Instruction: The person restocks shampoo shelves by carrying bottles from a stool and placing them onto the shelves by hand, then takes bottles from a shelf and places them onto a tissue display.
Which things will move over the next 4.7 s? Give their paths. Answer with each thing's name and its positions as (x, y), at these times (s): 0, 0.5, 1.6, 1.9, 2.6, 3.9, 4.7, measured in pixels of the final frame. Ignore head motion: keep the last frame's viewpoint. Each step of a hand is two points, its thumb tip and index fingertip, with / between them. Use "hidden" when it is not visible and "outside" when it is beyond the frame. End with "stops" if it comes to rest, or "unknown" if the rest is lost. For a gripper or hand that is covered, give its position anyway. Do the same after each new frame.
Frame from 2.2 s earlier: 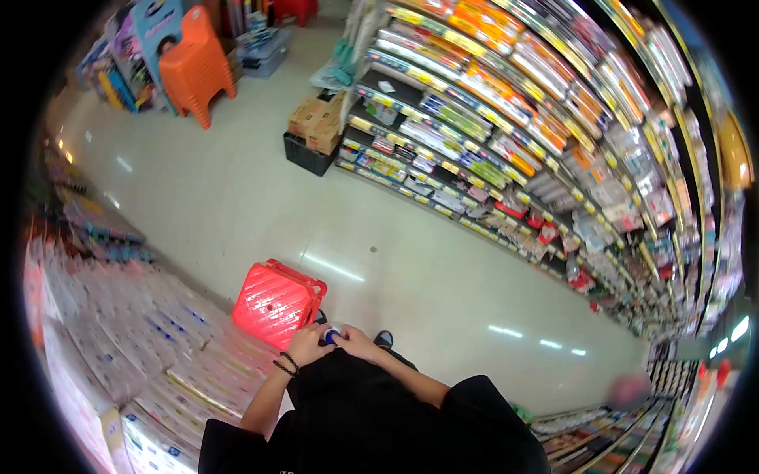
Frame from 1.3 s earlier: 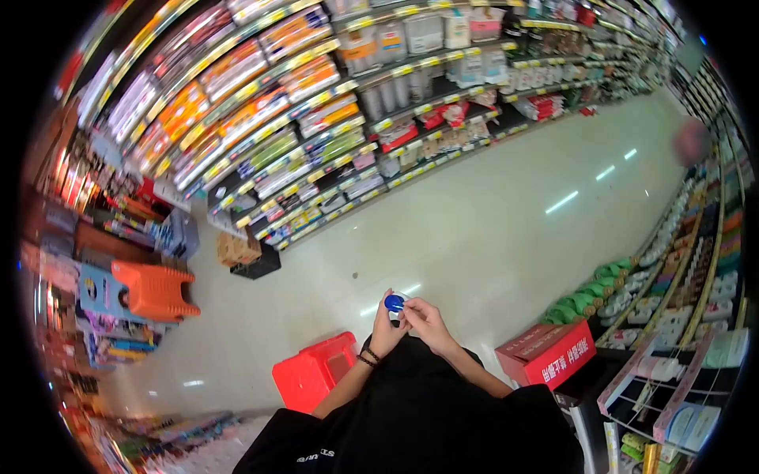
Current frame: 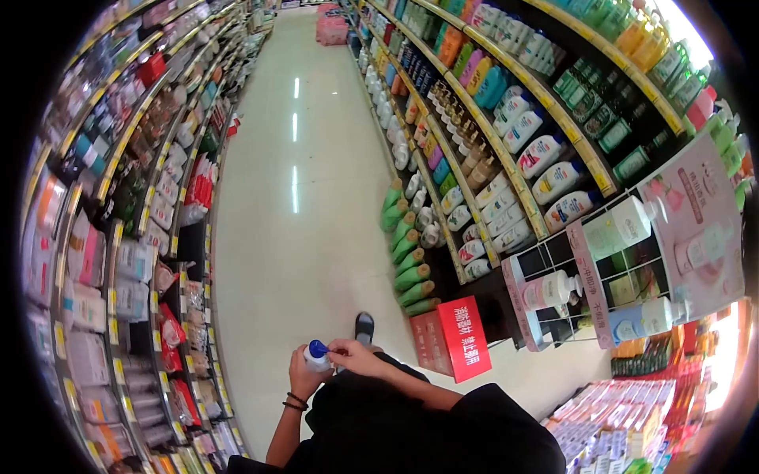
white shampoo bottle with blue pump: (317, 357) (340, 250) (433, 130) (455, 108) (505, 101) (508, 90) (507, 94)
left hand: (332, 368)/(309, 347) (355, 268)/(332, 247) (448, 125)/(439, 102) (462, 102)/(455, 80) (500, 98)/(499, 81) (505, 88)/(509, 72) (510, 92)/(509, 77)
right hand: (327, 356)/(325, 355) (354, 228)/(352, 226) (443, 142)/(457, 131) (460, 111)/(476, 104) (486, 104)/(503, 101) (459, 143)/(458, 144) (437, 159)/(436, 161)

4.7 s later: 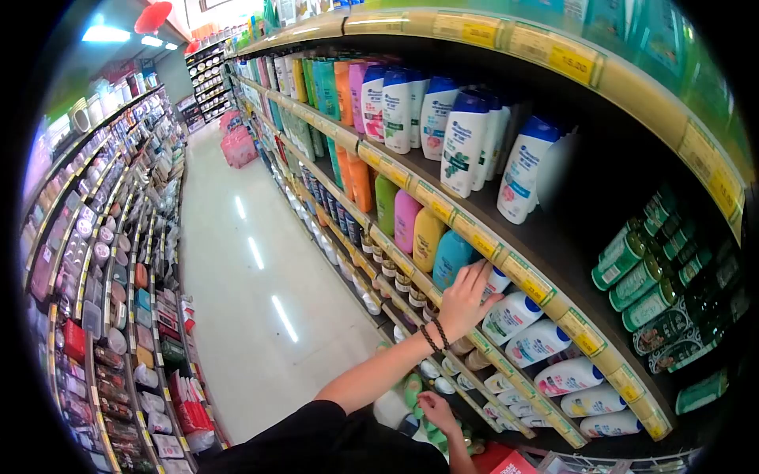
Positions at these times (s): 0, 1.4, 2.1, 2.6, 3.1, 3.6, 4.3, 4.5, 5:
white shampoo bottle with blue pump: (492, 281) (482, 293) stops
pale green pump bottle: hidden (284, 117) (284, 117) (284, 117) (284, 117) (284, 117) (283, 117) (279, 116) (270, 135)
left hand: (500, 295)/(491, 263) (279, 331)/(281, 329) (287, 204)/(291, 201) (259, 196)/(263, 196) (248, 171)/(250, 168) (275, 122)/(275, 114) (281, 120)/(288, 113) (276, 119)/(284, 114) (256, 136)/(266, 133)
right hand: (419, 401)/(418, 397) (289, 310)/(291, 309) (290, 231)/(293, 232) (268, 214)/(272, 217) (250, 182)/(251, 184) (271, 150)/(271, 151) (270, 141)/(271, 143) (263, 145)/(264, 146) (252, 150)/(264, 152)

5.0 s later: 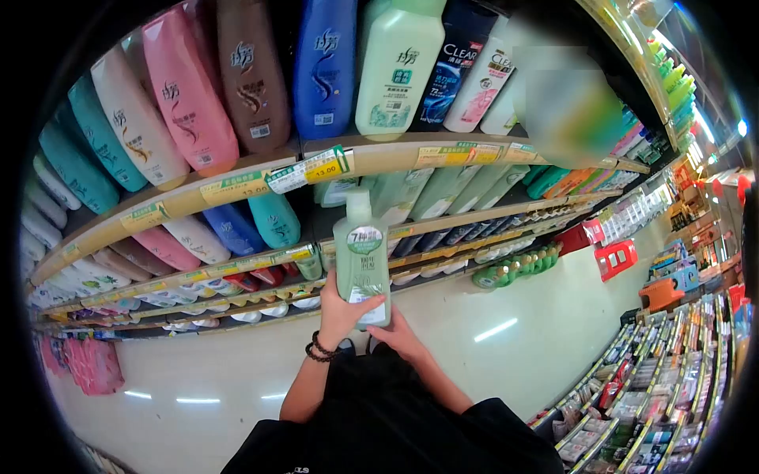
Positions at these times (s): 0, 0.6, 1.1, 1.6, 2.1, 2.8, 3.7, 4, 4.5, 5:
pale green pump bottle: (362, 263) (408, 324) (491, 367) (527, 385) (570, 368) (607, 346) (634, 324) (640, 309) (657, 288) (674, 264)
left hand: (382, 296)/(356, 270) (414, 328)/(402, 300) (505, 341)/(503, 329) (548, 361)/(543, 354) (585, 354)/(582, 345) (618, 337)/(618, 335) (641, 313)/(640, 313) (645, 294)/(644, 294) (663, 275)/(665, 274) (681, 258)/(684, 257)
right hand: (367, 328)/(371, 299) (408, 364)/(403, 338) (489, 372)/(483, 358) (530, 388)/(518, 381) (573, 374)/(563, 367) (606, 354)/(599, 347) (633, 329)/(628, 325) (639, 315)/(633, 312) (655, 296)/(648, 290) (670, 274)/(663, 265)

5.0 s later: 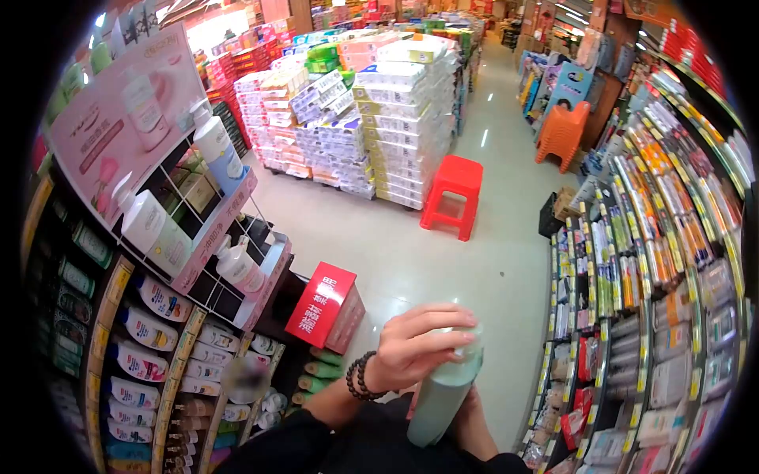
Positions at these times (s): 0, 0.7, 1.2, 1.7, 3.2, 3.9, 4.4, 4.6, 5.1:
pale green pump bottle: (445, 385) (477, 135) (445, 73) (427, 77) (409, 32) (415, 45) stops
left hand: (458, 350)/(469, 336) (488, 127)/(485, 121) (444, 64)/(440, 56) (432, 97)/(417, 75) (409, 36)/(406, 30) (412, 48)/(411, 41) (407, 60)/(410, 53) (409, 61)/(411, 55) (401, 63)/(400, 54)
right hand: (476, 380)/(417, 380) (451, 197)/(402, 195) (448, 119)/(418, 123) (439, 89)/(425, 97) (409, 35)/(412, 38) (416, 51)/(418, 51) (422, 79)/(424, 80) (419, 100)/(421, 102) (421, 126)/(422, 130)

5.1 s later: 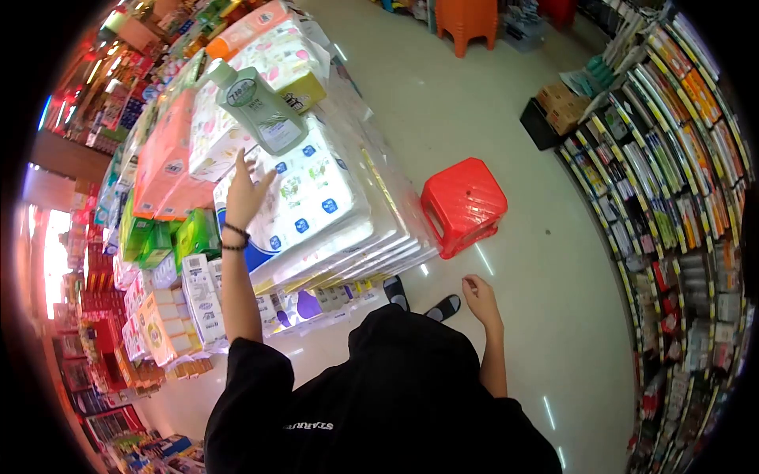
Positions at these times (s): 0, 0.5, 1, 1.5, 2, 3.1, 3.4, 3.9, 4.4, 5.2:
left hand: (271, 172)/(245, 151) (505, 324)/(518, 299) (585, 318)/(594, 310) (645, 343)/(652, 341) (633, 367)/(634, 365) (644, 446)/(643, 449) (643, 462)/(642, 464) outside outside outside
right hand: (464, 282)/(464, 279) (509, 319)/(510, 315) (551, 367)/(550, 367) (617, 370)/(616, 369) (626, 398)/(626, 399) (625, 459)/(622, 459) (627, 464)/(624, 464) outside outside outside

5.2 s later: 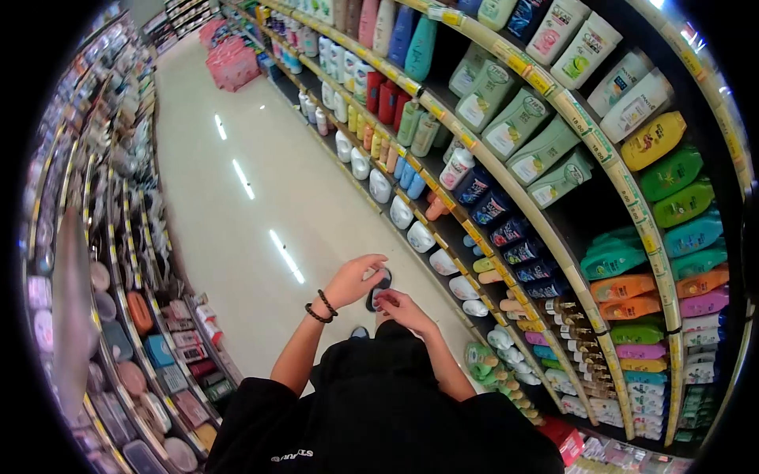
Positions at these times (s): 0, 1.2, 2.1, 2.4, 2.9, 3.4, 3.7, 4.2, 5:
pale green pump bottle: (468, 70) (470, 68) (439, 46) (409, 71) (394, 86) (403, 62) (457, 111) (535, 435) outside
left hand: (382, 274)/(385, 259) (474, 87)/(471, 74) (437, 79)/(443, 78) (392, 109)/(403, 110) (348, 136)/(379, 136) (341, 129)/(395, 136) (368, 171)/(424, 177) (438, 299)/(451, 317) (546, 427)/(538, 431)
right hand: (381, 301)/(376, 298) (438, 108)/(439, 104) (425, 95)/(439, 97) (411, 109)/(430, 114) (380, 110)/(408, 122) (350, 76)/(406, 60) (350, 154)/(422, 140) (401, 456)/(459, 465) outside

